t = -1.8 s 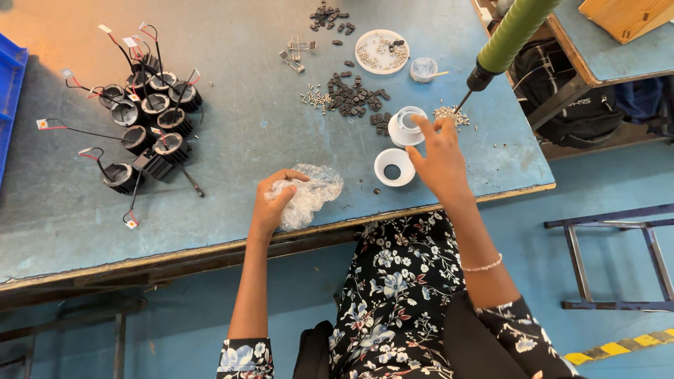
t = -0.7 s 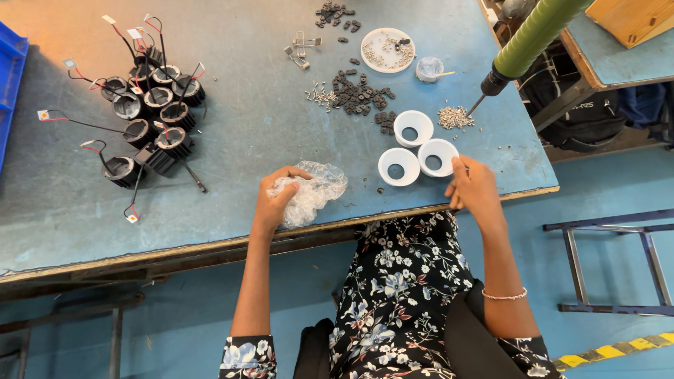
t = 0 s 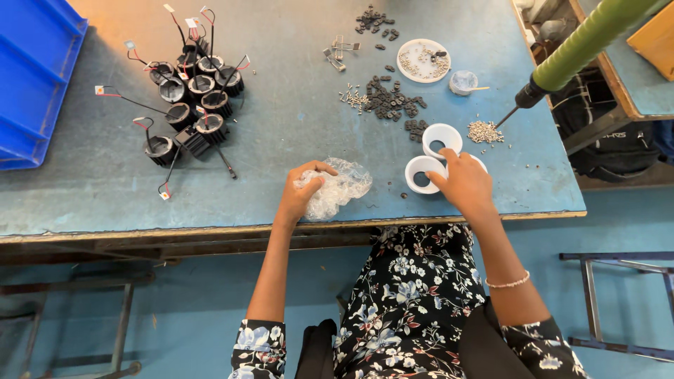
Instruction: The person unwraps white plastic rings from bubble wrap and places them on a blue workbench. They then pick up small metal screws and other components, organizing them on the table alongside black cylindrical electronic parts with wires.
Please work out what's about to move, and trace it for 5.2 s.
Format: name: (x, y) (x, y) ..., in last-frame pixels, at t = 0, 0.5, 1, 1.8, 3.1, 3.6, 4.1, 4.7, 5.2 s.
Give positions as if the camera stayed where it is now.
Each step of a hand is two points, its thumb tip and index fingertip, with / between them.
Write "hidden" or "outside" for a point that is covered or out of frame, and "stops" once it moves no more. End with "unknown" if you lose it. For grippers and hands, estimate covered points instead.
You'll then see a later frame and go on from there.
white plastic ring: (424, 175) (399, 200) (299, 152) (281, 86) stops
white plastic ring: (441, 141) (411, 164) (291, 119) (273, 49) stops
white plastic ring: (473, 166) (443, 185) (326, 120) (306, 61) stops
crumpled bag of clear plastic wrap: (335, 187) (297, 176) (250, 180) (258, 190) (386, 180) (399, 192) (382, 184) (394, 184) (381, 155)
left hand: (321, 182)/(333, 176) (273, 175)/(282, 166) (234, 180)/(240, 173) (242, 177)/(248, 170) (390, 206)/(399, 177) (408, 226)/(425, 210) (404, 215)/(419, 196) (392, 204)/(370, 163) (375, 174)/(363, 144)
right hand: (428, 175)/(443, 152) (404, 197)/(411, 176) (300, 147)/(298, 127) (270, 184)/(259, 158) (394, 193)/(383, 172) (386, 193)/(393, 175) (376, 202)/(376, 180) (387, 182)/(397, 157) (396, 155)/(393, 145)

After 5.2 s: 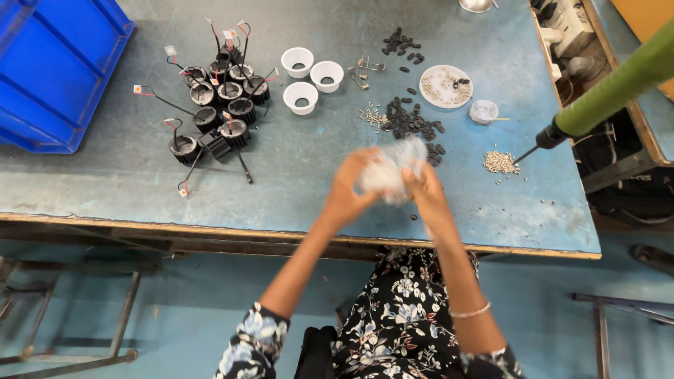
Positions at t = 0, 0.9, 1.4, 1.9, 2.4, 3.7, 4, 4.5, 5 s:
white plastic ring: hidden hidden hidden outside (335, 41) (420, 178) (426, 177) (423, 188) (424, 188)
crumpled bag of clear plastic wrap: (393, 171) (356, 138) (347, 132) (350, 131) (360, 134) (349, 130) stops
small clear plastic wrapper: hidden hidden hidden outside (335, 43) (420, 176) (426, 175) (423, 188) (432, 183)
left hand: (385, 189)/(376, 158) (350, 113)/(357, 118) (344, 112)/(347, 123) (345, 111)/(350, 118) (351, 111)/(355, 114) (415, 174)/(402, 169) (419, 175)/(406, 172) (421, 180)/(404, 170) (414, 175)/(408, 175)
right hand: (407, 172)/(406, 162) (335, 16)/(340, 1) unknown

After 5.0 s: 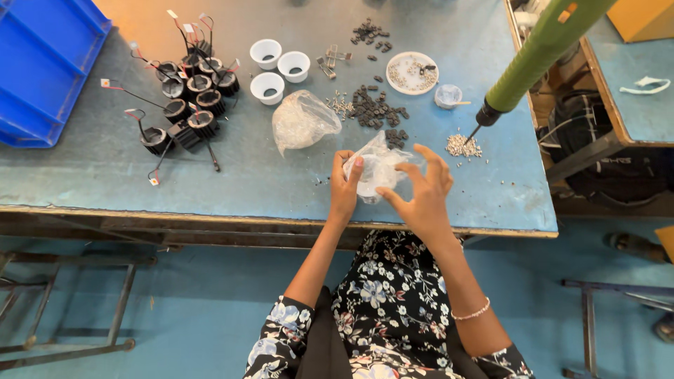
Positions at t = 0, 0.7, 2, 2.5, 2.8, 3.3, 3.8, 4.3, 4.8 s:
white plastic ring: (371, 172) (365, 171) (433, 158) (396, 167) (392, 171) (391, 169) (394, 175) (404, 189) (403, 188)
small clear plastic wrapper: (378, 166) (387, 176) (352, 166) (378, 178) (373, 181) (372, 185) (372, 181) (383, 174) (382, 175)
left hand: (358, 159)/(357, 160) (352, 156)/(357, 159) (343, 167)/(328, 148) (395, 189)/(385, 149) (394, 189)/(387, 153) (393, 194)/(384, 157) (396, 193)/(387, 155) (397, 197)/(399, 167) (397, 200)/(399, 166)
right hand: (382, 191)/(398, 173) (416, 201)/(404, 190) (459, 160)/(435, 171) (421, 162)/(400, 172) (423, 166)/(399, 176) (426, 168)/(401, 184) (426, 166)/(397, 177) (403, 170)/(396, 182) (395, 176)/(398, 177)

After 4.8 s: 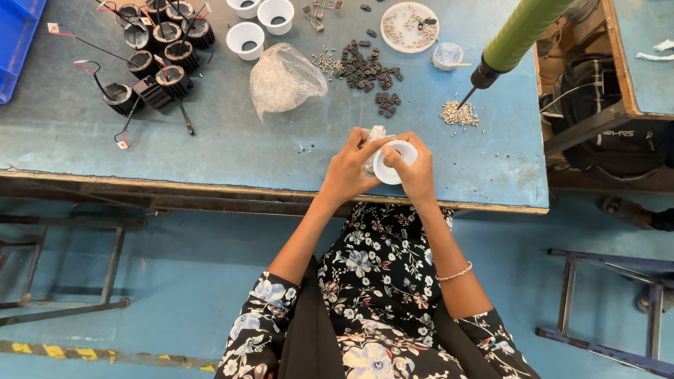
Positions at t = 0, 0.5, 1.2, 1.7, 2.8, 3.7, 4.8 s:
white plastic ring: (395, 161) (405, 151) (369, 147) (362, 144) (354, 139) (248, 24) (239, 36)
crumpled bag of clear plastic wrap: (285, 80) (285, 80) (285, 80) (285, 80) (285, 80) (285, 80) (280, 100)
small clear plastic wrapper: (373, 146) (373, 171) (354, 174) (355, 177) (361, 168) (359, 152) (369, 150)
left hand: (388, 174)/(391, 138) (388, 163)/(386, 141) (357, 138)/(363, 132) (352, 134)/(359, 132) (343, 129)/(352, 130) (236, 25)/(230, 21) (290, 111)/(263, 84)
right hand: (387, 148)/(390, 149) (436, 141)/(417, 135) (357, 178)/(377, 137) (355, 178)/(370, 141) (359, 174)/(373, 143) (362, 168)/(373, 139) (381, 159)/(380, 142)

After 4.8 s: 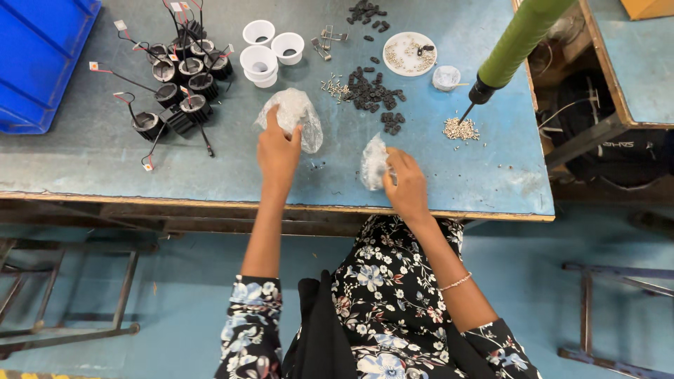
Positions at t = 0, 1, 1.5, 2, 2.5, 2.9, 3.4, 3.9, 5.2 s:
crumpled bag of clear plastic wrap: (292, 118) (222, 156) (236, 154) (325, 158) (382, 174) (369, 167) (352, 163) stops
small clear plastic wrapper: (375, 163) (318, 167) (317, 180) (354, 207) hidden hidden hidden hidden hidden
left hand: (301, 128)/(277, 103) (206, 162)/(206, 152) (222, 158)/(220, 146) (317, 172)/(317, 159) (367, 209)/(375, 192) (362, 201)/(370, 184) (341, 351)/(370, 316) outside/(342, 355) (287, 359)/(331, 326)
right hand: (387, 172)/(386, 156) (328, 187)/(314, 174) (341, 190)/(324, 187) (365, 210)/(351, 181) (374, 172)/(373, 162) (351, 187)/(355, 158) (343, 181)/(341, 161) stops

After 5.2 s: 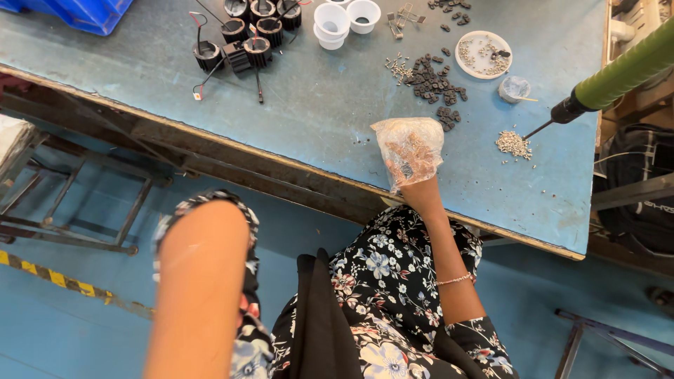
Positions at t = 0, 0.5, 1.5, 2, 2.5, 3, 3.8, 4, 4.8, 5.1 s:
crumpled bag of clear plastic wrap: (409, 149) (409, 150) (394, 147) (378, 149) (382, 150) (385, 137) outside outside outside hidden
left hand: (330, 310)/(389, 289) (315, 320)/(366, 268) (391, 152)/(398, 134) (383, 140)/(392, 131) (387, 155)/(387, 124) (375, 29)/(379, 29) (384, 39)/(387, 35) (383, 44)/(387, 40) (387, 47)/(391, 46) (394, 47)/(398, 45)
right hand: (389, 166)/(393, 147) (389, 167)/(398, 144) (384, 172)/(411, 132) (367, 178)/(386, 137) (368, 179)/(383, 146) (383, 157)/(405, 130) outside outside outside outside

